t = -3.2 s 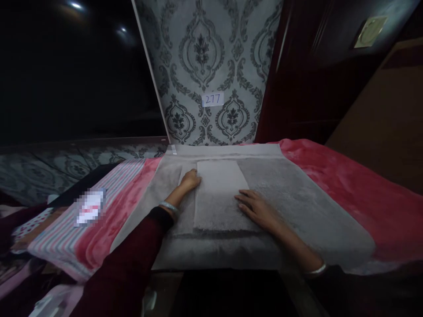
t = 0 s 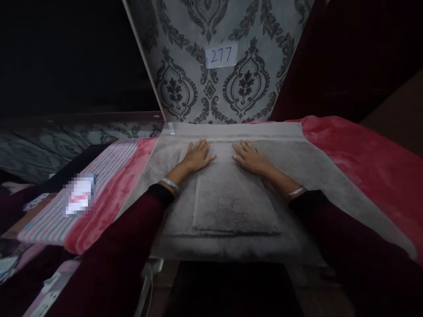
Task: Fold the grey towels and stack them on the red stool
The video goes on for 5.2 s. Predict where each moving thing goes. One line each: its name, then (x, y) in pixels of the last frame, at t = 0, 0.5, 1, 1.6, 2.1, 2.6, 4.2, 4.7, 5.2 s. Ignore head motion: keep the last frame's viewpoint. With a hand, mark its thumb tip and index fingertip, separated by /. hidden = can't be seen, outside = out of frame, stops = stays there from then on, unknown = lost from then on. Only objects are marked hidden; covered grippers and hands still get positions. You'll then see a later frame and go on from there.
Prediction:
small folded grey towel: (223, 185) (220, 180) (220, 180) (222, 186) (221, 185) (239, 154) (213, 194) (210, 198) (210, 198)
left hand: (214, 157)/(211, 144) (218, 208)/(225, 188) (203, 225)/(209, 204) (239, 227)/(238, 202) (229, 214)/(234, 204) (222, 162)/(230, 158) (174, 177)/(170, 173) (212, 178)/(208, 164) (188, 170)/(184, 161)
right hand: (231, 157)/(231, 146) (230, 195)/(225, 178) (261, 206)/(255, 190) (267, 209)/(265, 197) (275, 204)/(268, 196) (257, 202)/(258, 193) (252, 176)/(252, 168) (219, 175)/(217, 161) (219, 177)/(218, 165)

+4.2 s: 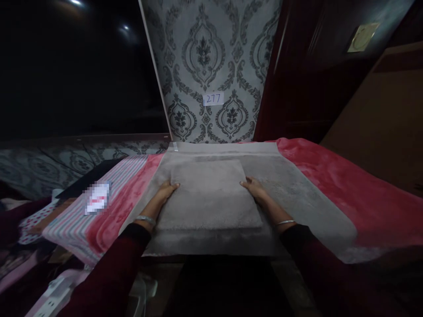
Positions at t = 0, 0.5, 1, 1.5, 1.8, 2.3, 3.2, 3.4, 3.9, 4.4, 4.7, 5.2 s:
left hand: (179, 183)/(176, 180) (209, 184)/(206, 174) (191, 179)/(187, 172) (194, 186)/(191, 177) (195, 189)/(192, 178) (194, 194)/(192, 183) (175, 206)/(178, 196) (183, 181)/(186, 172) (192, 178)/(191, 172) (178, 182)/(179, 174) (177, 192)/(180, 182) (176, 185)/(179, 179)
right hand: (240, 182)/(240, 176) (215, 181)/(213, 172) (215, 183)/(214, 174) (203, 184)/(201, 176) (208, 189)/(207, 178) (233, 194)/(232, 183) (244, 202)/(238, 192) (211, 182)/(206, 171) (221, 175)/(222, 169) (202, 180)/(201, 172) (189, 190)/(189, 180) (232, 176)/(234, 170)

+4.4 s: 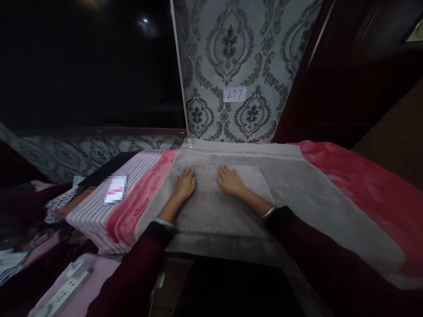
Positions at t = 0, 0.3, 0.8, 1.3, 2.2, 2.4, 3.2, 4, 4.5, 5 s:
left hand: (194, 179)/(195, 171) (193, 189)/(195, 178) (192, 182)/(194, 176) (201, 176)/(201, 169) (206, 193)/(208, 182) (206, 195)/(207, 183) (190, 180)/(187, 180) (186, 180)/(185, 185) unknown
right hand: (219, 179)/(217, 170) (205, 188)/(204, 177) (250, 178)/(253, 170) (214, 176)/(213, 169) (210, 207)/(210, 191) (237, 207)/(240, 192) (264, 191)/(264, 183) (263, 189)/(264, 186) (256, 181)/(261, 172) unknown

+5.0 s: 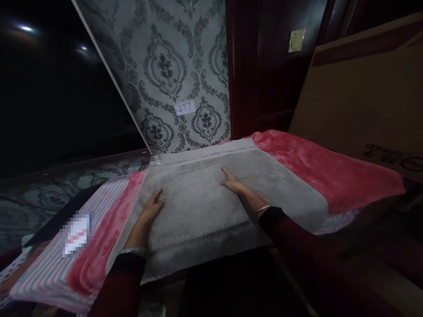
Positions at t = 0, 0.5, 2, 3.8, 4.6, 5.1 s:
small folded grey towel: (193, 203) (195, 197) (197, 204) (203, 216) (208, 218) (212, 207)
left hand: (164, 200)/(163, 190) (166, 173)/(169, 162) (185, 227)/(191, 226) (174, 225)/(162, 211) (182, 216)/(179, 211) unknown

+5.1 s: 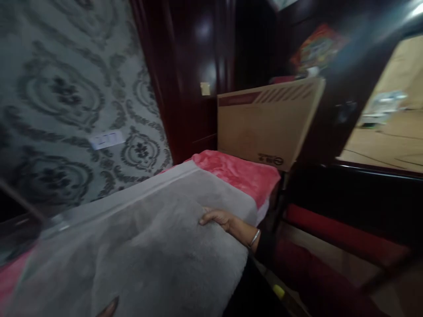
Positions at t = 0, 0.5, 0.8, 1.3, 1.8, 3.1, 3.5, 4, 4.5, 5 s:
small folded grey towel: (169, 269) (279, 198) (376, 175) (390, 186) (389, 187) (386, 185) (389, 183) (384, 182) (385, 183) (390, 187)
right hand: (204, 226)/(192, 214) (335, 174)/(307, 154) outside outside outside (395, 174)/(396, 159) outside outside outside outside

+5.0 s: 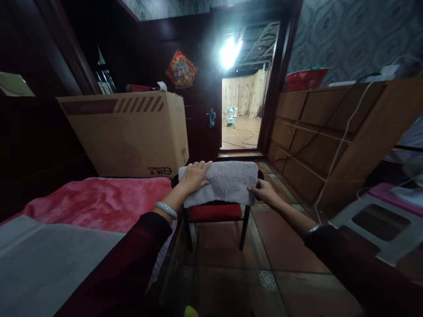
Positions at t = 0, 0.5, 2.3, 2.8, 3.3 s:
right hand: (248, 187)/(248, 184) (256, 181)/(256, 169) unknown

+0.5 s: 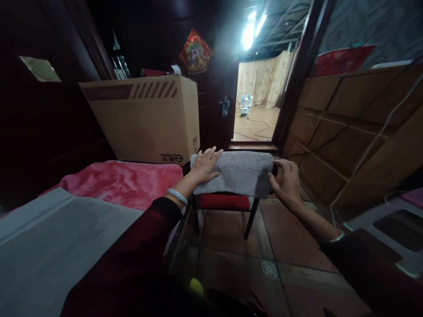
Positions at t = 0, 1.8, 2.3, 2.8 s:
large grey towel: (63, 242) outside outside outside

